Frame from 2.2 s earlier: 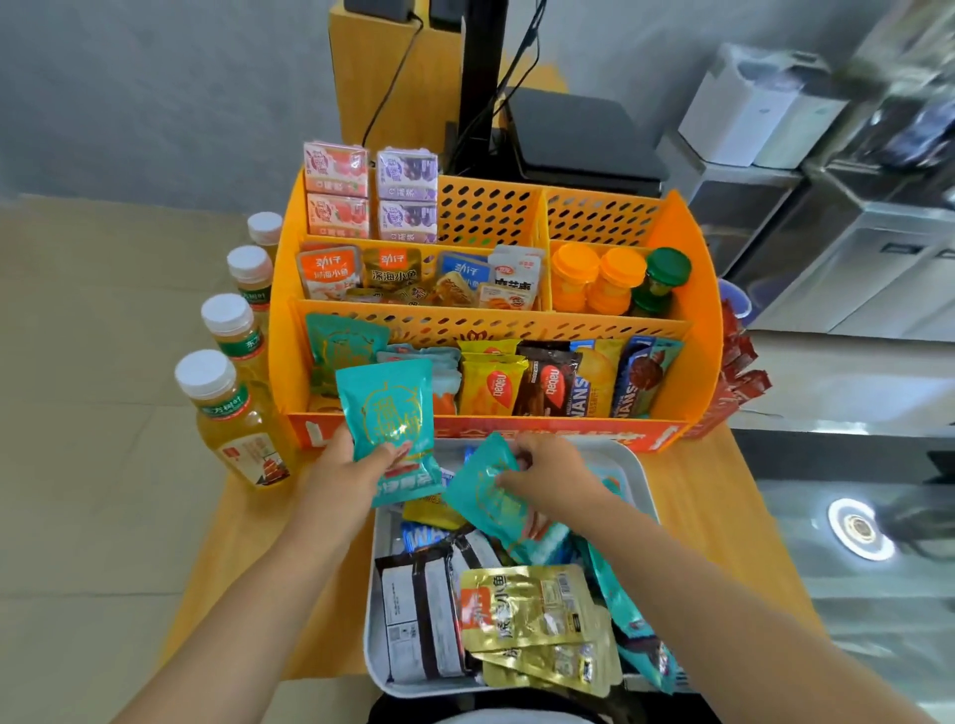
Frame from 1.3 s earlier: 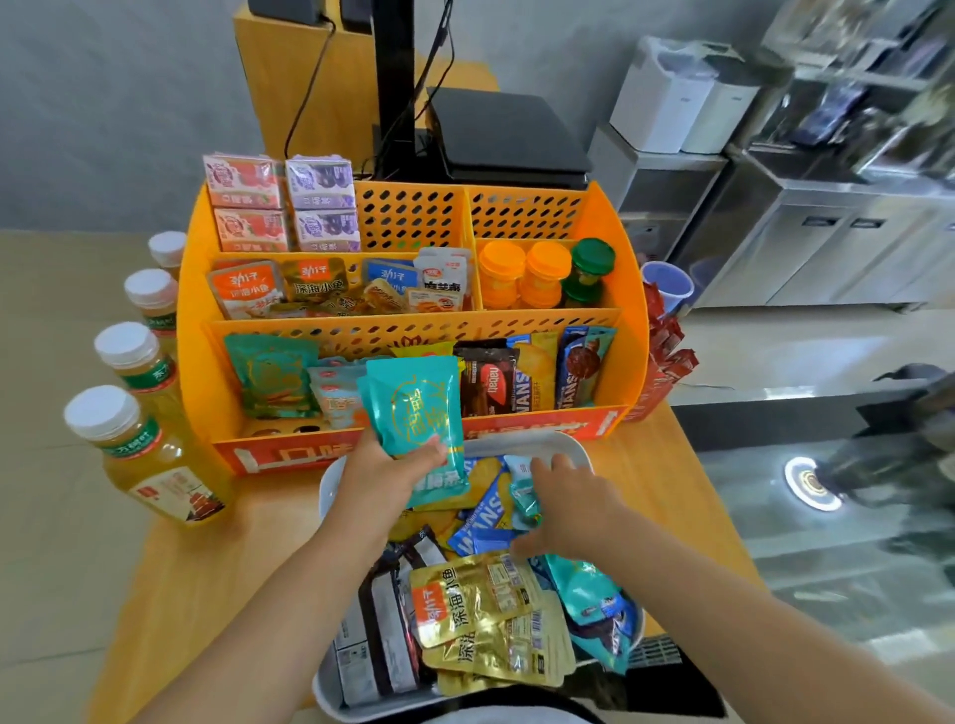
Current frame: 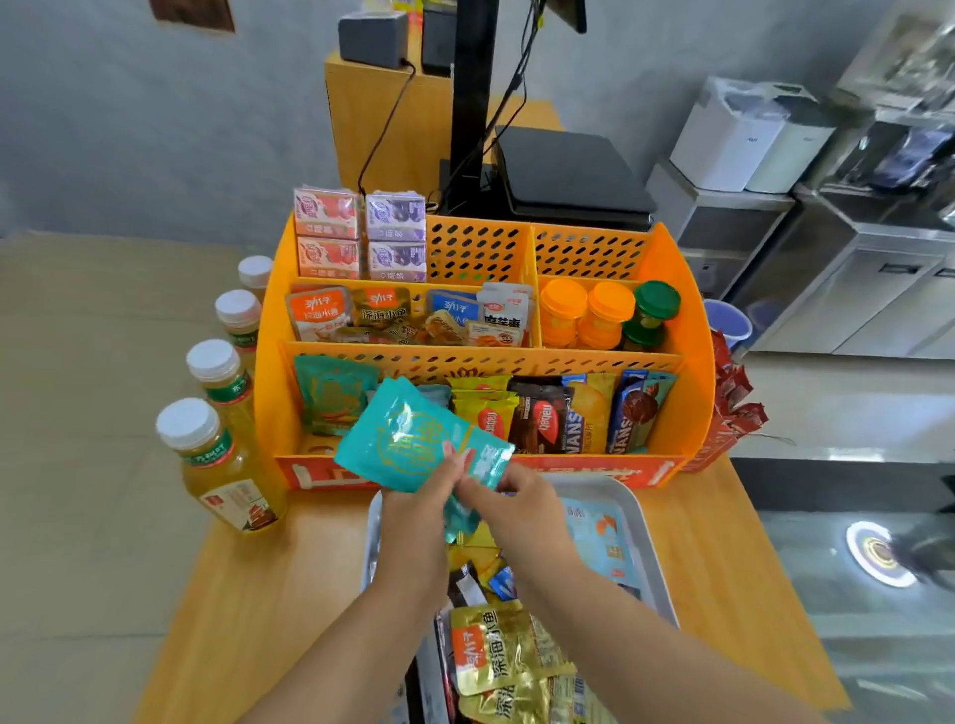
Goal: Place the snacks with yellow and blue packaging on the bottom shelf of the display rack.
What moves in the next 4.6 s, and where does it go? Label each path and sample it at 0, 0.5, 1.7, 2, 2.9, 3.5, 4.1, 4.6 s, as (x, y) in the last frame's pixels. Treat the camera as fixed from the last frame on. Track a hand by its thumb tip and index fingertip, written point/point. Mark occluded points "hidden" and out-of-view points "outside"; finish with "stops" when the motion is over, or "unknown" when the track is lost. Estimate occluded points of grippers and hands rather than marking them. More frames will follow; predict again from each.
teal snack pouch: (410, 448) (471, 492) (350, 405) (329, 405) (318, 412) (328, 417) stops
teal snack pouch: (410, 443) (471, 480) (345, 398) (329, 395) (319, 402) hidden hidden hidden
teal snack pouch: (422, 443) (471, 512) (351, 407) (318, 418) (313, 423) (322, 424) stops
yellow and blue WANS packets: (475, 555) (475, 555) (475, 555) (475, 555) (475, 555) (475, 555) (490, 525) (510, 462)
left hand: (457, 449)/(454, 441) (481, 560)/(474, 488) (312, 426)/(304, 390) (324, 441)/(327, 425) (340, 479)/(344, 400) (403, 488)/(402, 479) (464, 510)/(426, 483) (465, 446)/(452, 426)
right hand: (454, 476)/(488, 498) (467, 549)/(478, 496) (371, 411)/(386, 397) (349, 429)/(362, 428) (351, 357)/(349, 362) (466, 450)/(450, 455) (497, 552)/(503, 485) (555, 454)/(552, 439)

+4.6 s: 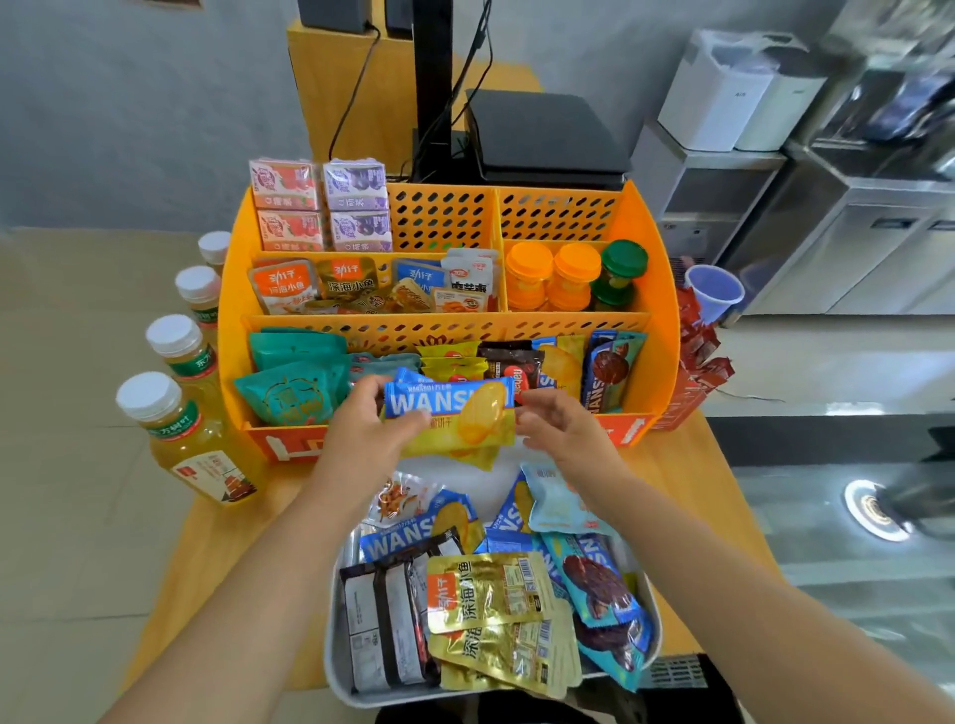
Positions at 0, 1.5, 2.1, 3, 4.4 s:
yellow and blue WANS packets: (451, 413) (577, 381) (562, 378) (545, 380) (545, 380)
light blue snack pouch: (564, 500) (564, 500) (564, 500) (575, 499) (408, 383)
left hand: (427, 409)/(413, 390) (546, 379)/(539, 376) (500, 361)/(504, 352) (562, 540)/(567, 482) (368, 375)/(368, 355)
right hand: (520, 415)/(518, 401) (591, 388)/(600, 376) (583, 391)/(592, 396) (604, 414)/(589, 407) (418, 394)/(434, 377)

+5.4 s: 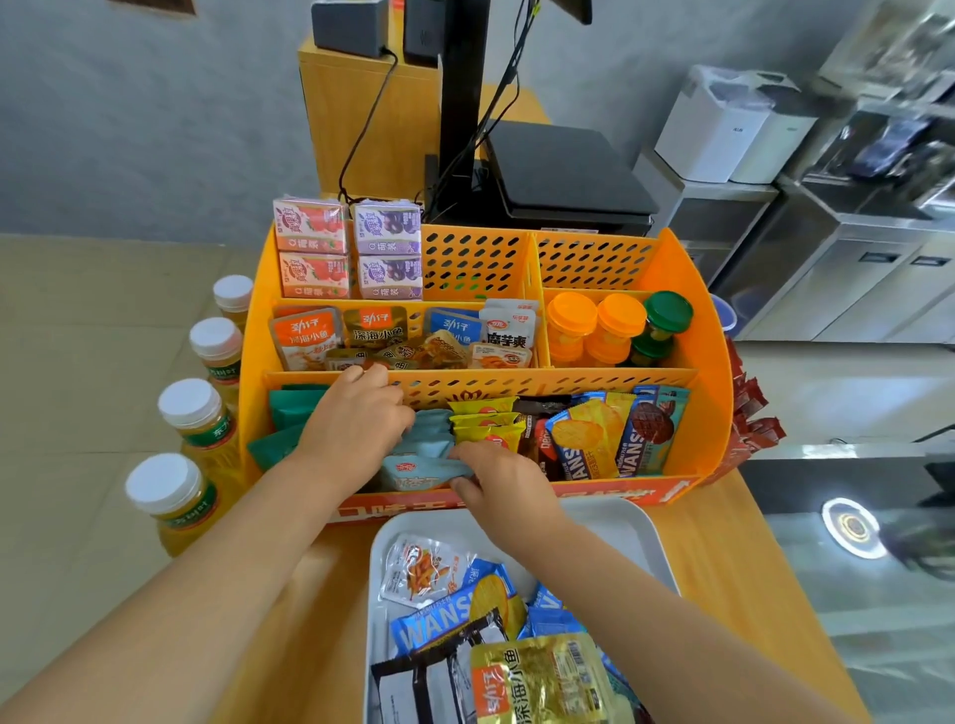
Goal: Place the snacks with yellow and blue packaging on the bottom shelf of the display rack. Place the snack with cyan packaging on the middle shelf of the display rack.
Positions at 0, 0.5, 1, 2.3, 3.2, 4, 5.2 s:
light blue snack pouch: (424, 472) (411, 477) (402, 474) (410, 476) stops
brown Nabati wafer packet: (421, 690) (421, 690) (421, 690) (449, 616) (431, 544) (535, 571) (549, 449)
brown Nabati wafer packet: (466, 645) (466, 645) (466, 645) (466, 645) (543, 552) (593, 602) (551, 458)
bunch of gold snack packets: (540, 682) (540, 682) (540, 682) (533, 548) (540, 565) stops
left hand: (391, 439)/(395, 435) (381, 434)/(385, 433) (397, 429)/(393, 428) (434, 597)/(450, 538) (412, 532)/(479, 533) (536, 541)/(535, 544) (496, 440)/(507, 413)
right hand: (454, 472)/(449, 452) (449, 466)/(436, 459) (439, 464)/(440, 475) (526, 580)/(548, 504) (566, 537)/(535, 529) (589, 563)/(580, 530) (570, 457)/(555, 423)

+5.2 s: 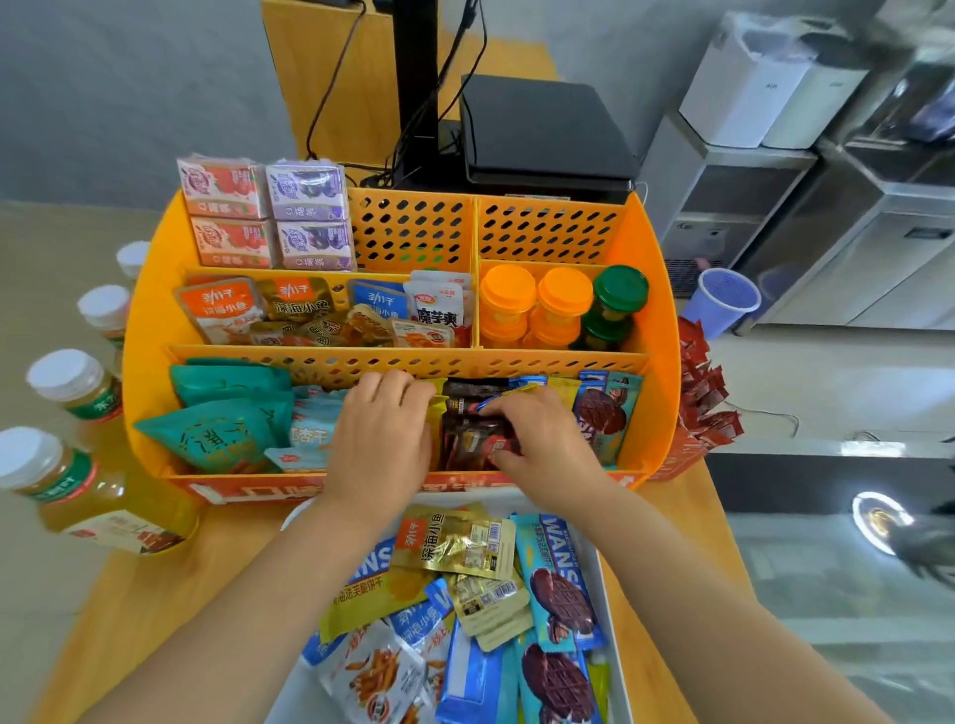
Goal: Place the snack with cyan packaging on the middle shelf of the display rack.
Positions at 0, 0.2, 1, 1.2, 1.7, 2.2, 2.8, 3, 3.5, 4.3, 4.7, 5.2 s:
yellow and blue WANS packets: (549, 394) (549, 394) (534, 425) (538, 424) stops
teal and blue WANS cookie packet: (557, 582) (557, 582) (557, 582) (557, 582) (548, 576) (547, 616) (556, 567) (575, 580) (498, 587) (505, 535) (549, 488) (605, 424)
teal and blue WANS cookie packet: (557, 679) (557, 679) (557, 679) (557, 679) (558, 688) (562, 679) (552, 583) (571, 592) (492, 584) (505, 531) (547, 484) (607, 418)
teal and blue WANS cookie packet: (479, 679) (479, 679) (479, 679) (479, 679) (479, 679) (477, 654) (494, 604) (478, 551) (464, 561) (501, 542) (541, 492) (603, 421)
bunch of gold snack packets: (466, 561) (466, 561) (466, 561) (466, 561) (463, 569) (368, 568) (329, 621) stops
left hand: (414, 425)/(427, 397) (461, 450)/(471, 418) (470, 443)/(467, 409) (457, 446)/(458, 422) (528, 661)/(535, 551) (449, 658)/(449, 571) (464, 609)/(469, 591) (455, 549)/(451, 565) (452, 532)/(479, 546) (486, 558)/(496, 519) (554, 532)/(555, 495) (519, 477)/(521, 439)
right hand: (498, 446)/(484, 409) (513, 445)/(486, 404) (551, 397)/(552, 396) (568, 405)/(564, 380) (542, 672)/(535, 546) (548, 662)/(563, 617) (555, 616)/(561, 559) (595, 581)/(581, 537) (540, 585)/(534, 585) (516, 583)/(527, 507) (552, 516)/(556, 478) (615, 405)/(618, 397)

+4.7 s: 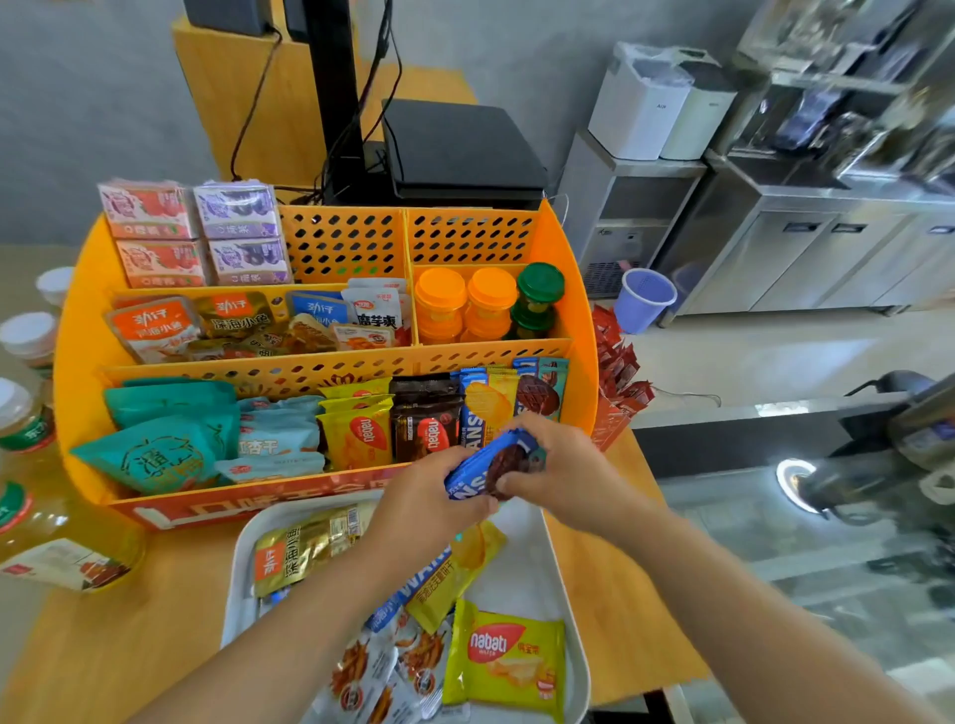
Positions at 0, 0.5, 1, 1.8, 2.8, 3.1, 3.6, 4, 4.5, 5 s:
teal and blue WANS cookie packet: (494, 464) (539, 403) (521, 414) stops
teal and blue WANS cookie packet: (491, 460) (540, 396) (520, 405) hidden hidden hidden hidden hidden hidden hidden
teal and blue WANS cookie packet: (486, 467) (536, 400) (518, 409) hidden hidden hidden hidden hidden hidden hidden
yellow and blue WANS packet: (445, 575) (445, 575) (445, 575) (431, 508) (359, 595) (333, 566) (404, 548) (441, 510) (468, 499) (502, 386)
yellow and blue WANS packet: (340, 583) (340, 583) (340, 583) (340, 583) (340, 583) (305, 591) (366, 579) (431, 514) (465, 496) (500, 380)
bunch of gold snack packets: (306, 549) (306, 549) (306, 549) (306, 549) (294, 526) (299, 525) (331, 533) (363, 573) stops
left hand: (501, 500)/(498, 467) (465, 456)/(464, 422) (418, 475)/(425, 450) (423, 510)/(420, 497) (288, 528)/(301, 501) (294, 537)/(303, 512) (317, 567)/(324, 546) (427, 546)/(414, 488) (467, 513)/(476, 484) (496, 399)/(493, 362)
right hand: (498, 486)/(497, 452) (545, 385)/(547, 376) (543, 404)/(534, 377) (459, 580)/(488, 542) (396, 595)/(394, 588) (366, 574)/(362, 580) (416, 539)/(430, 553) (456, 522)/(453, 507) (474, 513)/(482, 499) (514, 395)/(515, 380)

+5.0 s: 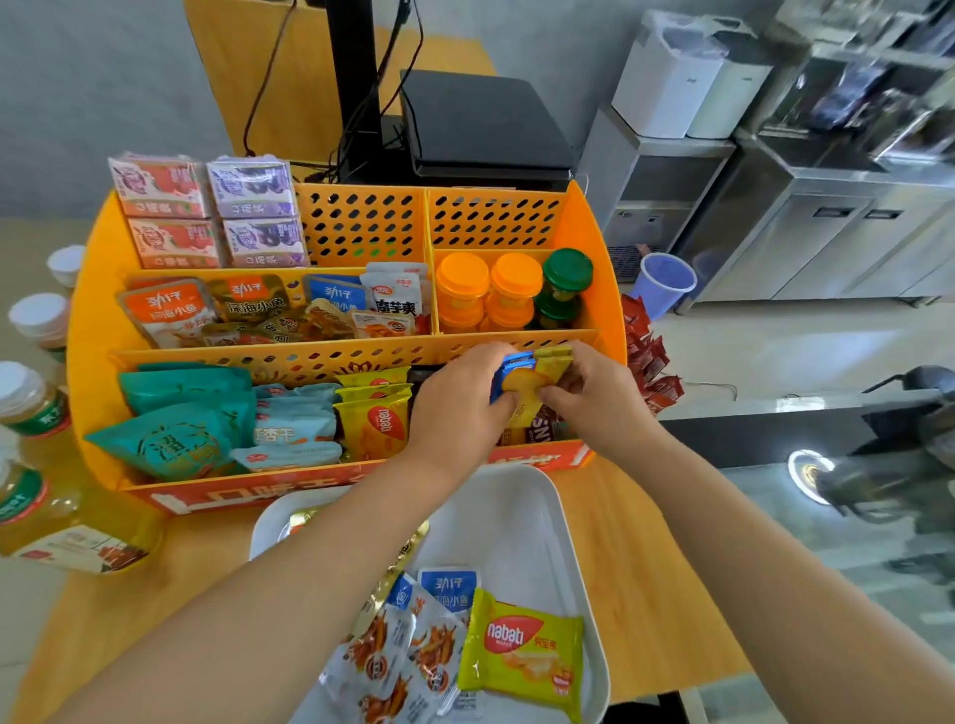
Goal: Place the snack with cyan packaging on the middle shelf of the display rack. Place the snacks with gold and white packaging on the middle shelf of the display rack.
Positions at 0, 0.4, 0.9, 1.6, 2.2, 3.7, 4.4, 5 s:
yellow and blue WANS packet: (530, 381) (516, 412) (518, 407) (505, 411) stops
yellow and blue WANS packet: (525, 373) (516, 402) (517, 397) (504, 400) (504, 401) (504, 401) (504, 401) hidden
bunch of gold snack packets: (385, 567) (385, 567) (385, 567) (385, 567) (385, 567) (424, 557) (406, 569) (395, 563)
yellow Nabati wafer packet: (522, 651) (522, 651) (522, 651) (522, 651) (522, 651) (522, 651) (523, 618) (376, 421)
left hand: (520, 392)/(519, 354) (502, 426)/(487, 390) (504, 396)/(496, 365) (450, 392)/(461, 368) (382, 478)/(375, 491) (353, 542)/(373, 522) (395, 563)/(410, 537) (302, 463)/(303, 430)
right hand: (538, 388)/(540, 373) (567, 385)/(568, 379) (576, 394)/(578, 376) (522, 404)/(530, 380) (419, 506)/(426, 496) (498, 555)/(482, 550) (503, 608)/(531, 586) (377, 417)/(395, 384)

